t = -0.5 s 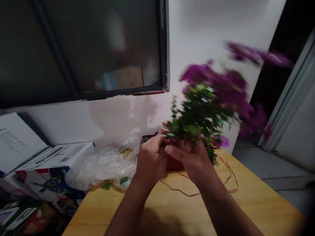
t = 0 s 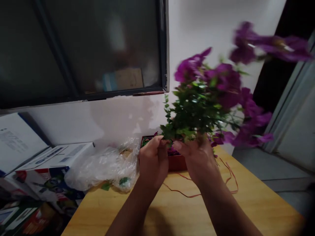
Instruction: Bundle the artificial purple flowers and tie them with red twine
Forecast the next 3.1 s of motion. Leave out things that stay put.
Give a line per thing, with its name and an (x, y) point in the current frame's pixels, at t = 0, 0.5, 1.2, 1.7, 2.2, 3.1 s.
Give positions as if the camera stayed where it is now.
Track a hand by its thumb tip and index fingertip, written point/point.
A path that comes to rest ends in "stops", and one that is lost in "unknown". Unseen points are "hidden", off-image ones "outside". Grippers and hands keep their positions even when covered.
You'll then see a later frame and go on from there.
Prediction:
bunch of artificial purple flowers: (213, 102) (218, 111) (214, 110) (218, 114) stops
left hand: (163, 143)/(169, 145) (165, 145)/(172, 144) (169, 147)/(173, 149) (174, 149)/(178, 150) (171, 151)/(177, 145) (179, 148)/(178, 151)
right hand: (172, 140)/(179, 132) (188, 136)/(194, 128) (178, 136)/(188, 121) (189, 131)/(193, 127) (201, 132)/(199, 120) (218, 127)/(217, 117)

